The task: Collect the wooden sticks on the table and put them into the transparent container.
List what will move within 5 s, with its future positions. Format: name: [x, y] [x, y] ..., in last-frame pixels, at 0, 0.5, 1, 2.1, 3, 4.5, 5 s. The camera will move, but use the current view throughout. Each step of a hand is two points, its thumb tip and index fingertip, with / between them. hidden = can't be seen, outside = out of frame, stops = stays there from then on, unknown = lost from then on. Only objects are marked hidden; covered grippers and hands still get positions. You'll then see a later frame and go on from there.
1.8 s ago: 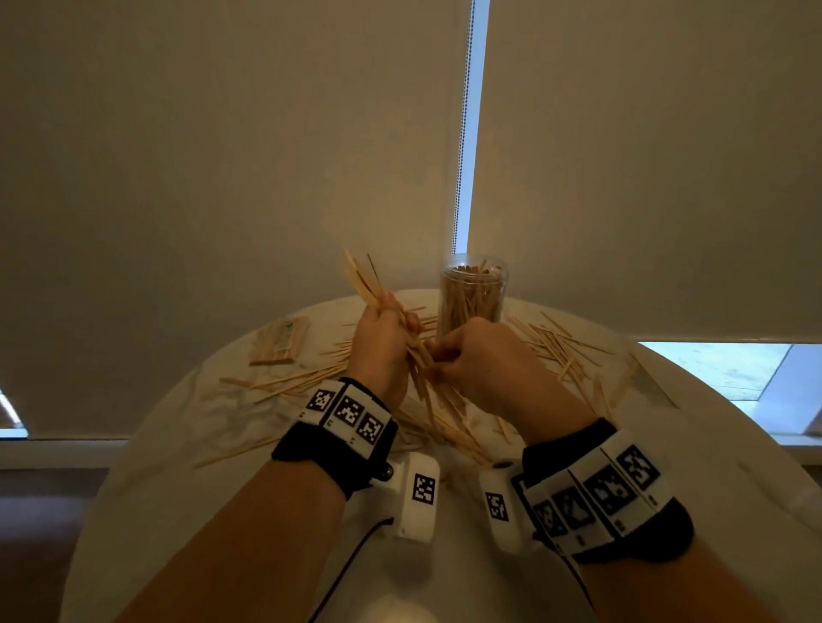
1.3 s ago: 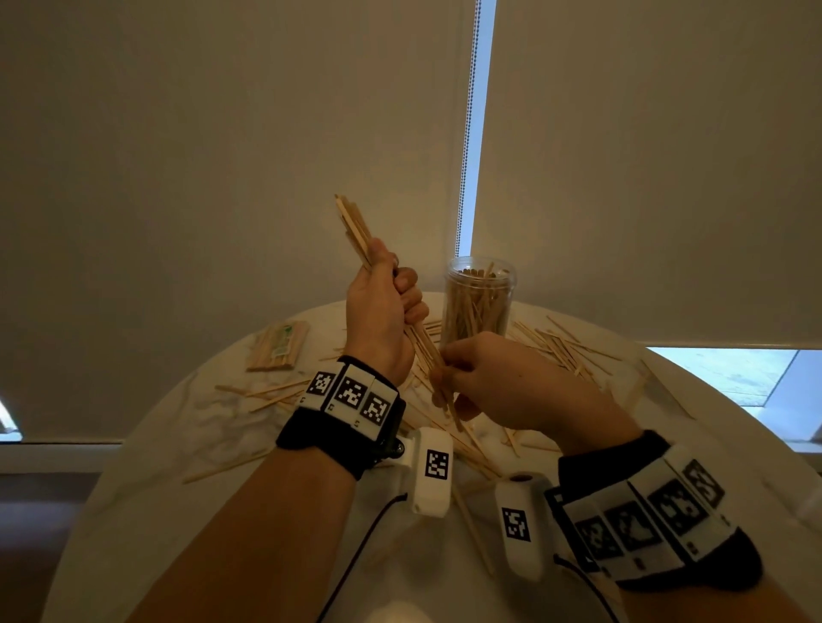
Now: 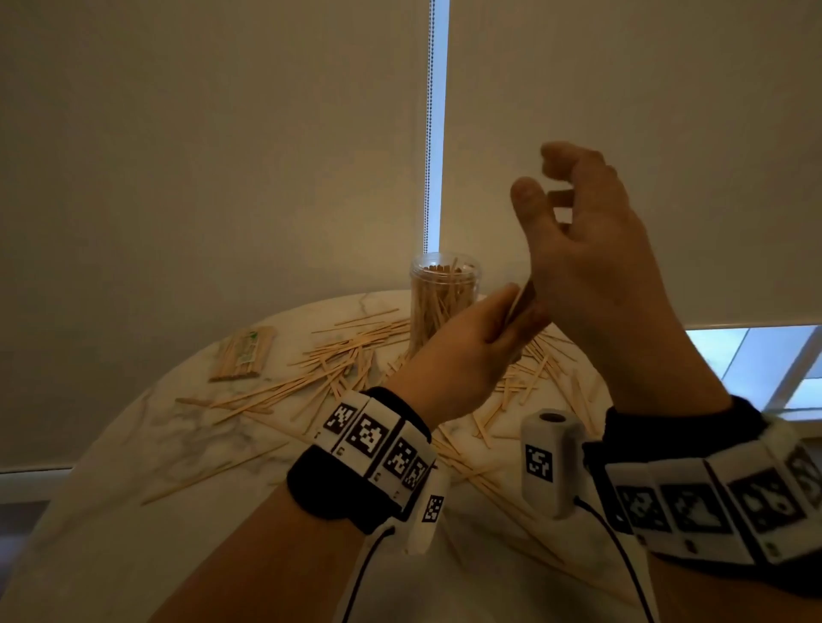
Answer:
bundle of wooden sticks: [516, 308] [419, 280] [394, 264] [427, 258] [445, 311] [445, 316] [493, 221]
left hand: [537, 309]/[541, 322] [417, 221]/[437, 258] [382, 214]/[392, 228] [478, 247]/[478, 261] [436, 222]/[442, 246] [439, 269]/[420, 326] [449, 298]/[391, 269]
right hand: [530, 179]/[531, 159] [471, 235]/[495, 197] [403, 333]/[412, 307] [442, 282]/[444, 311] [454, 323]/[464, 333] [456, 274]/[477, 324] [491, 190]/[510, 223]

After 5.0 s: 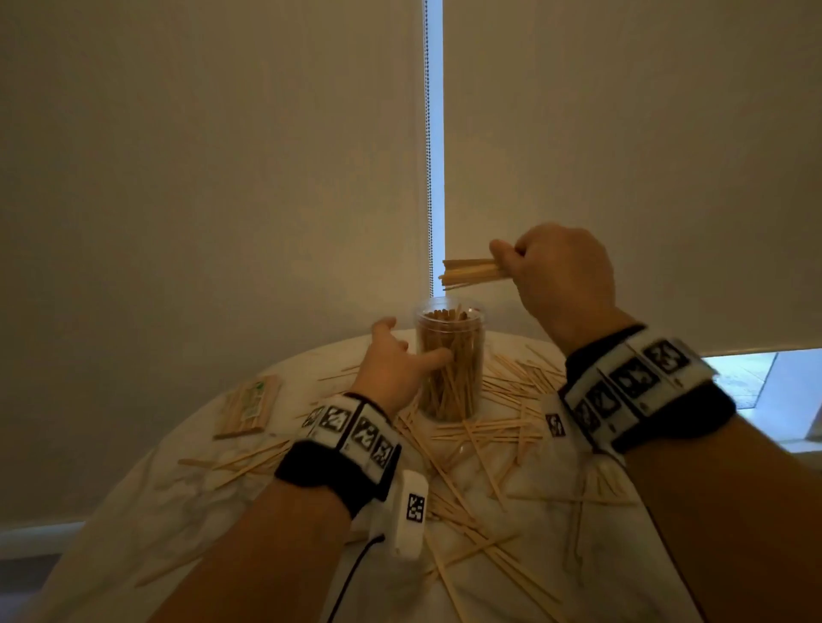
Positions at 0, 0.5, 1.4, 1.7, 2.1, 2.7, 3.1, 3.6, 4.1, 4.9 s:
bundle of wooden sticks: [495, 270] [453, 322] [459, 345] hidden hidden hidden hidden hidden hidden hidden
bundle of wooden sticks: hidden hidden hidden hidden hidden hidden hidden hidden [443, 535] [453, 516]
pile of loose wooden sticks: [462, 450] [462, 450] [462, 450] [462, 450] [437, 463] [419, 521] [417, 524] [426, 520] [427, 498] [434, 479]
left hand: [453, 349]/[394, 318] [481, 344]/[420, 303] [475, 349]/[415, 306] [465, 354]/[392, 315] [357, 435]/[332, 420] [348, 516]/[309, 471] [405, 545]/[393, 535] [414, 556]/[384, 536] [416, 570]/[382, 555] [393, 525]/[382, 557]
right hand: [490, 240]/[512, 271] [435, 304]/[447, 301] [446, 278]/[452, 304] [541, 352]/[565, 370] [530, 438]/[562, 451] [441, 549]/[529, 555] [433, 583]/[468, 563] [482, 608]/[500, 570] [512, 596]/[517, 570] [521, 585]/[529, 580]

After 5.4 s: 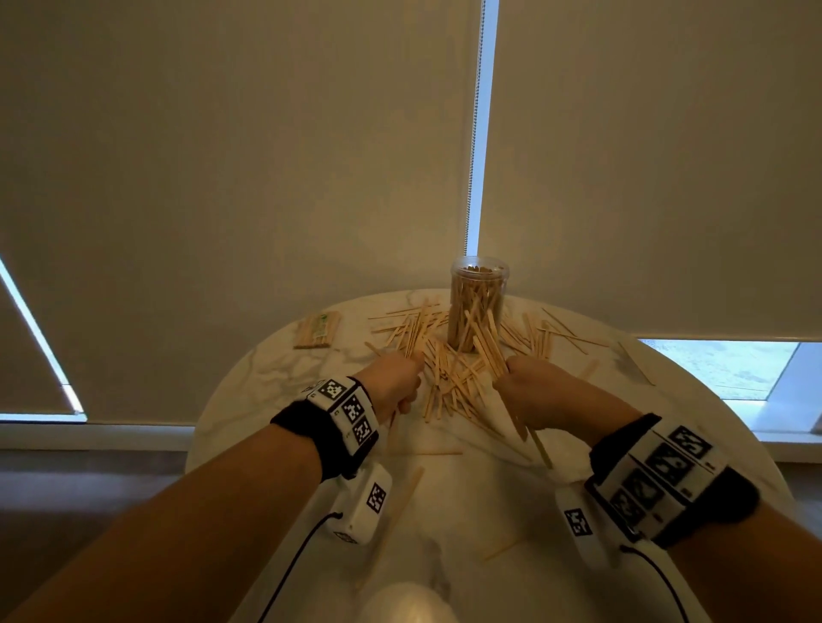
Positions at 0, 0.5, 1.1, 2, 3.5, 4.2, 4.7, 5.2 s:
bundle of wooden sticks: [485, 360] [423, 311] [427, 293] [483, 279] [452, 262] [455, 281] [463, 284] [456, 290]
left hand: [418, 354]/[424, 369] [427, 290]/[435, 300] [424, 266]/[428, 271] [506, 282]/[489, 304] [443, 226]/[459, 249] [436, 237]/[451, 221] [442, 238]/[455, 230] [409, 229]/[423, 255]
right hand: [506, 386]/[504, 405] [425, 320]/[419, 327] [441, 321]/[453, 339] [493, 221]/[476, 234] [446, 282]/[449, 305] [456, 304]/[465, 322] [462, 304]/[470, 320] [435, 309]/[447, 315]

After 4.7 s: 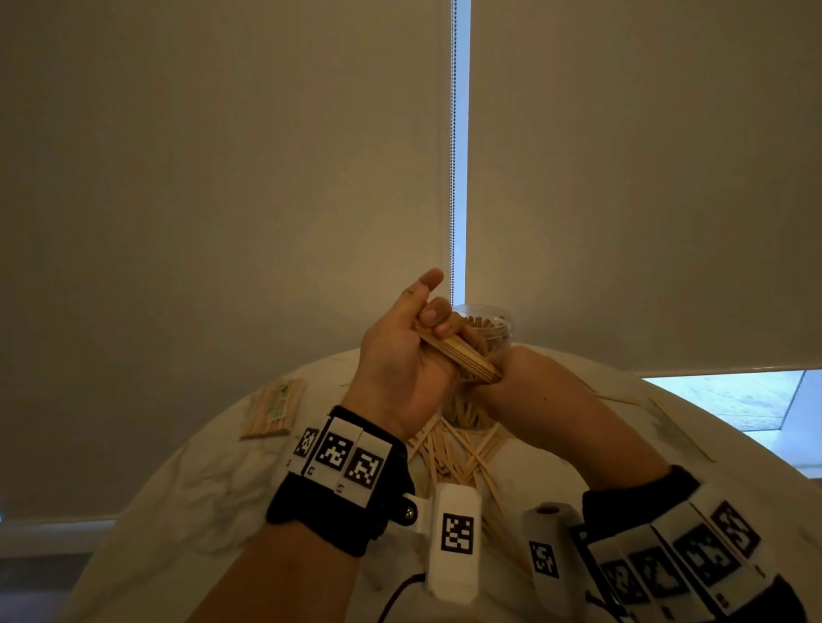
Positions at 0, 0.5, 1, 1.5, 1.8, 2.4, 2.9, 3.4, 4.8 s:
bundle of wooden sticks: [462, 355] [453, 364] [456, 363] [509, 344] [542, 319] [477, 321] [476, 343] hidden hidden
pile of loose wooden sticks: [456, 456] [456, 456] [456, 456] [456, 456] [456, 456] [456, 456] [456, 456] [456, 456] [471, 577]
left hand: [429, 293]/[446, 281] [383, 282]/[405, 320] [379, 305]/[400, 322] [441, 342]/[442, 324] [525, 341]/[425, 305] [502, 349]/[452, 330] [499, 355]/[449, 335] [449, 372]/[416, 339] [404, 507]/[377, 455]
right hand: [463, 380]/[476, 405] [426, 394]/[443, 398] [444, 363]/[469, 394] [523, 321]/[547, 387] [556, 293]/[565, 332] [468, 311]/[469, 307] [454, 302]/[466, 326] [543, 310]/[549, 330] [549, 540]/[579, 545]

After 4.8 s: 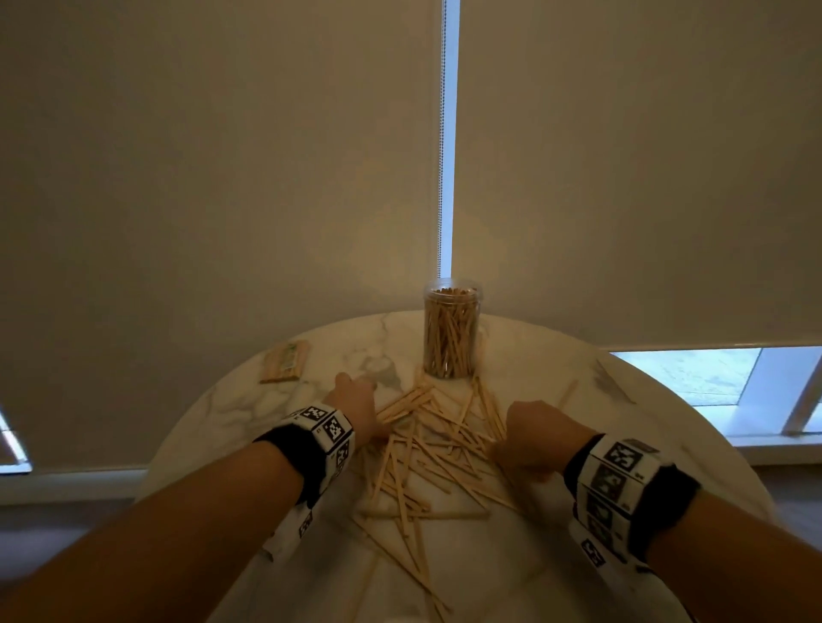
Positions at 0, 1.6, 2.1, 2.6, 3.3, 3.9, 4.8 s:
bundle of wooden sticks: hidden [373, 374] [401, 384] [412, 381] [379, 373] [442, 279] [416, 253]
pile of loose wooden sticks: [430, 450] [431, 456] [464, 454] [455, 414] stops
left hand: [390, 427]/[370, 392] [379, 362]/[376, 400] [418, 346]/[421, 379] [422, 350]/[433, 375] [369, 324]/[384, 345] [461, 290]/[455, 321] [424, 239]/[450, 256]
right hand: [493, 445]/[515, 449] [527, 482]/[533, 476] [518, 422]/[524, 437] [420, 401]/[414, 407] [406, 462]/[410, 477] [453, 185]/[468, 155] [431, 257]/[420, 284]

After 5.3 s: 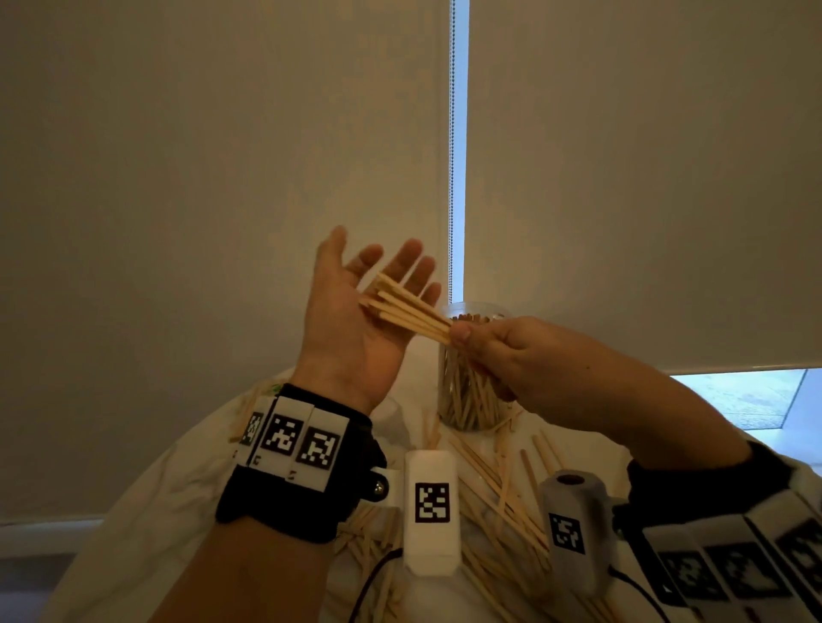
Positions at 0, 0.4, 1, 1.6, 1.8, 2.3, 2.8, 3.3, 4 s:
bundle of wooden sticks: [430, 320] [455, 334] [469, 356] [451, 346] [468, 348] [548, 291] [489, 309] [481, 332] [481, 337]
left hand: [356, 229]/[390, 249] [410, 260]/[435, 289] [463, 291]/[481, 329] [451, 303]/[446, 341] [446, 302]/[455, 336] [507, 341]/[421, 302] [510, 347]/[449, 307] [505, 349]/[447, 307] [507, 353]/[447, 306]
right hand: [451, 319]/[476, 380] [443, 347]/[460, 376] [472, 369]/[482, 379] [453, 311]/[481, 367] [479, 311]/[518, 374] [553, 267]/[569, 297] [473, 286]/[498, 276] [474, 306]/[476, 303] [454, 297]/[455, 305]

